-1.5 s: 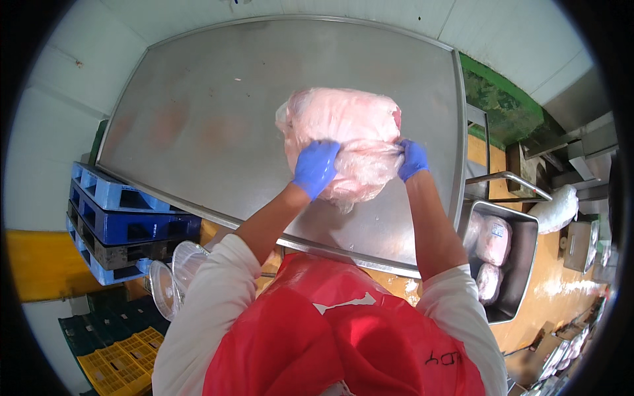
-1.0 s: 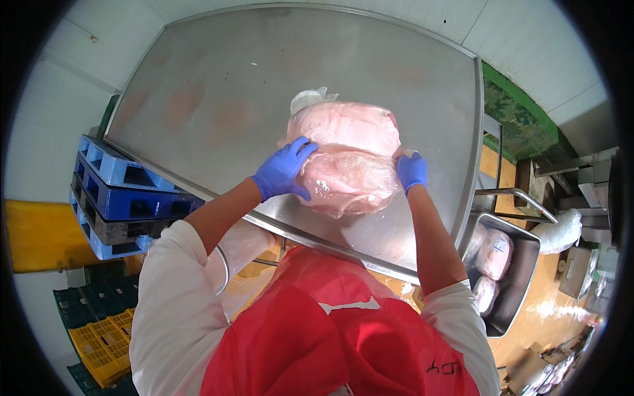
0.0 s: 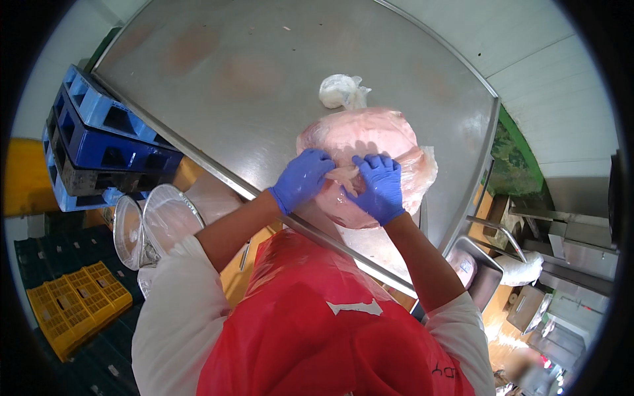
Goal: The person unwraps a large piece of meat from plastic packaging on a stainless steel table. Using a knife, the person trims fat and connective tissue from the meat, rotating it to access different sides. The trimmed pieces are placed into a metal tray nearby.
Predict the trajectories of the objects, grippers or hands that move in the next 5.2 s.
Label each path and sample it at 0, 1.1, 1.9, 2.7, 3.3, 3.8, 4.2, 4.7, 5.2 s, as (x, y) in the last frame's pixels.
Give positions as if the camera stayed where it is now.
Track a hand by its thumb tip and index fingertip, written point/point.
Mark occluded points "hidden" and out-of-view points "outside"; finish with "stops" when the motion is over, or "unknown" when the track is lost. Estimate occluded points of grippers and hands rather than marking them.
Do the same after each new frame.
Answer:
large piece of pale pink meat: (361, 163) (370, 173) (381, 179) (379, 183) (379, 183) (389, 187) (391, 185) (385, 183) (384, 183)
clear plastic meat wrapping: (398, 173) (407, 177) (413, 187) stops
left hand: (329, 175)/(333, 167) (330, 197)/(327, 158) (351, 207)/(334, 169) (341, 203)/(325, 176) (340, 201)/(322, 171) (354, 211)/(375, 180) (351, 206)/(374, 177) (348, 210)/(327, 178) (345, 206)/(323, 173)
right hand: (346, 192)/(355, 160) (359, 219)/(354, 211) (347, 226)/(356, 218) (357, 213)/(364, 219) (366, 210)/(370, 222) (368, 217)/(372, 223) (345, 226)/(342, 215) (349, 217)/(350, 209) (357, 215)/(361, 218)

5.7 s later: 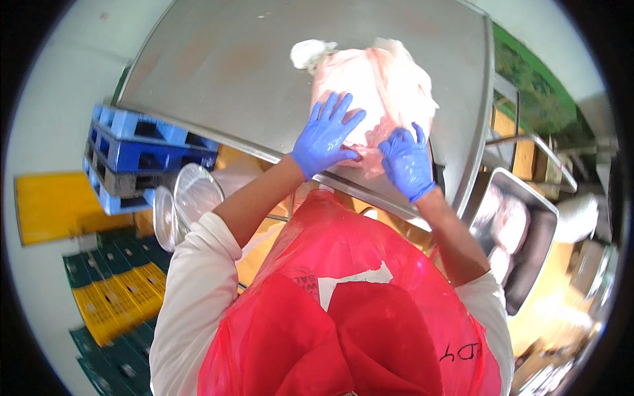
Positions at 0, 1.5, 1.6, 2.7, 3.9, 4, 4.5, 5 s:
large piece of pale pink meat: (373, 106) (367, 101) (367, 102) (363, 97) (357, 103) (357, 101) (352, 94) (355, 94)
black-handled knife: (437, 168) (382, 218) (381, 219) (354, 195) (398, 204) (395, 203) (363, 191) (391, 213)
clear plastic meat wrapping: (401, 94) (398, 76) (398, 77) (394, 72) (382, 69) (382, 67) (381, 63) (383, 61)
left hand: (356, 153)/(360, 107) (385, 68)/(379, 31) (383, 68)/(377, 31) (358, 55)/(349, 40) (358, 47)/(348, 43) (357, 45)/(351, 43) (351, 37)/(348, 47) (350, 37)/(339, 40)
right hand: (388, 157)/(382, 144) (379, 263)/(391, 247) (375, 262)/(387, 244) (336, 231)/(354, 220) (395, 240)/(409, 220) (389, 238)/(405, 220) (344, 218)/(365, 212) (378, 261)/(394, 245)

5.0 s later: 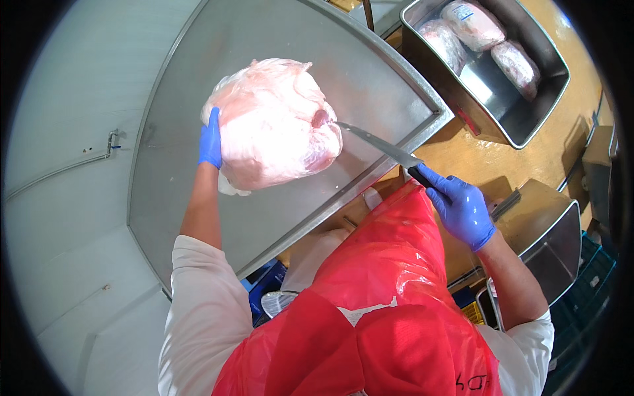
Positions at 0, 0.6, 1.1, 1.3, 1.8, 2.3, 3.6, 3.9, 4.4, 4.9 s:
large piece of pale pink meat: (273, 125) (279, 125) (273, 127) (273, 125) (270, 120) (282, 125) (284, 114) (285, 116) (285, 109) (288, 107)
black-handled knife: (391, 151) (373, 119) (367, 158) (359, 160) (348, 161) (399, 148) (348, 110) (379, 116) (396, 111) (386, 108)
clear plastic meat wrapping: (252, 87) (254, 90) (250, 93) (249, 90) (242, 88) (249, 94) (255, 92) (251, 90) (250, 69) (248, 87)
left hand: (214, 110)/(219, 117) (222, 109)/(224, 118) (215, 118)/(224, 121) (213, 120)/(225, 122) (214, 124)/(224, 132) (224, 142)/(239, 156) (236, 107)/(215, 116) (232, 113)/(211, 119) (291, 84)/(290, 77) (290, 80)/(284, 77)
right hand: (431, 195)/(423, 168) (403, 127)/(388, 116) (381, 193)/(383, 172) (370, 194)/(375, 174) (351, 197)/(361, 177) (426, 191)/(423, 160) (357, 145)/(365, 124) (407, 146)/(401, 122) (429, 145)/(422, 119) (430, 141)/(415, 110)

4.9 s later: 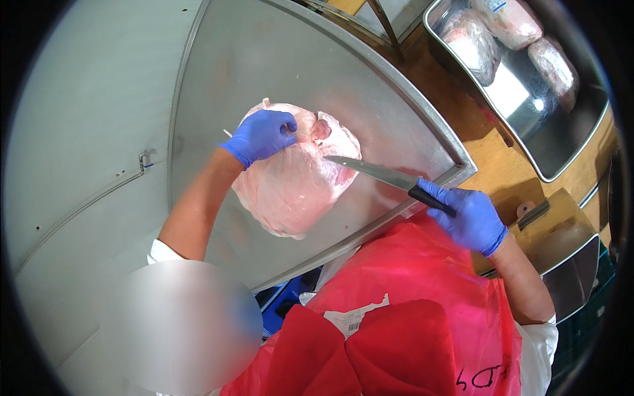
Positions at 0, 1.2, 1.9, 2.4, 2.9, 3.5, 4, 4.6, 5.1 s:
black-handled knife: (392, 178) (384, 171) (374, 163) (213, 131) (285, 191) (333, 242) (363, 212) (320, 151) (320, 151)
clear plastic meat wrapping: (252, 153) (252, 132) (248, 139) (262, 147) (259, 144) (256, 142) (249, 150) (245, 143) (248, 156)
left hand: (292, 138)/(287, 131) (297, 129)/(298, 125) (291, 135)/(287, 122) (245, 173)/(237, 169) (244, 171)/(239, 168) (248, 169)/(237, 171) (279, 178)/(244, 164) (299, 134)/(300, 127) (303, 130)/(299, 130)
right hand: (435, 216)/(423, 183) (432, 211)/(418, 179) (427, 201)/(415, 174) (399, 134)/(392, 131) (399, 206)/(395, 179) (388, 217)/(388, 187) (430, 181)/(435, 148) (358, 149)/(358, 138) (317, 139)/(319, 126)

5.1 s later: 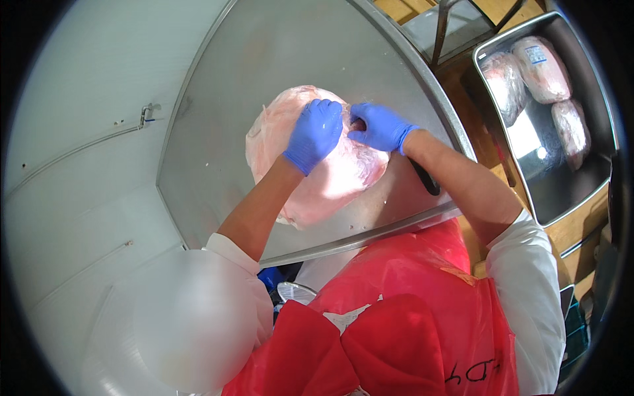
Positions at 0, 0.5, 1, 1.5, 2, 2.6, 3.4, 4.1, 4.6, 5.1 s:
left hand: (341, 124)/(337, 122) (326, 134)/(323, 122) (328, 129)/(327, 126) (335, 129)/(329, 109) (341, 124)/(342, 115) (341, 122)/(343, 114) (334, 120)/(336, 110) (335, 115)/(332, 104) (333, 114)/(328, 102) (335, 113)/(327, 102)
right hand: (350, 136)/(354, 124) (352, 131)/(349, 121) (331, 130)/(326, 115) (348, 120)/(349, 108) (348, 122)/(348, 112) (351, 116)/(349, 111) (339, 120)/(339, 126) (336, 110)/(335, 114) (336, 102)/(343, 109) (332, 102)/(344, 110)

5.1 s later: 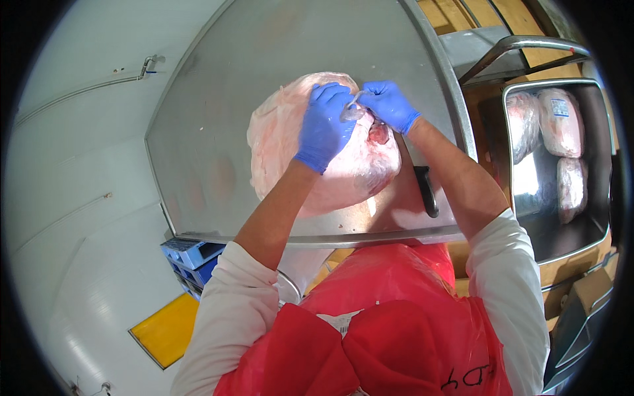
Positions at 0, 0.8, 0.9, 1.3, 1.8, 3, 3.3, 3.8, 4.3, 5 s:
black-handled knife: (421, 171) (421, 171) (421, 171) (421, 171) (421, 171) (336, 190) (337, 172) (386, 210) (385, 231) (284, 196)
clear plastic meat wrapping: (279, 124) (279, 126) (278, 126) (277, 129) (275, 130) (303, 132) (305, 138) (293, 127) (290, 124) (301, 141)
left hand: (357, 111)/(353, 97) (357, 113)/(346, 88) (356, 113)/(343, 86) (356, 113)/(341, 85) (341, 97)/(337, 86) (280, 105)/(276, 96) (286, 108)/(280, 98) (273, 102)/(274, 97) (273, 104)/(272, 96) (281, 103)/(281, 94)
right hand: (355, 97)/(365, 108) (356, 92)/(365, 103) (352, 92)/(362, 104) (347, 89)/(357, 103) (410, 139)/(424, 130) (404, 190)/(414, 183) (400, 185)/(409, 175) (406, 227)/(414, 200) (410, 229)/(413, 205) (361, 199)/(375, 191)

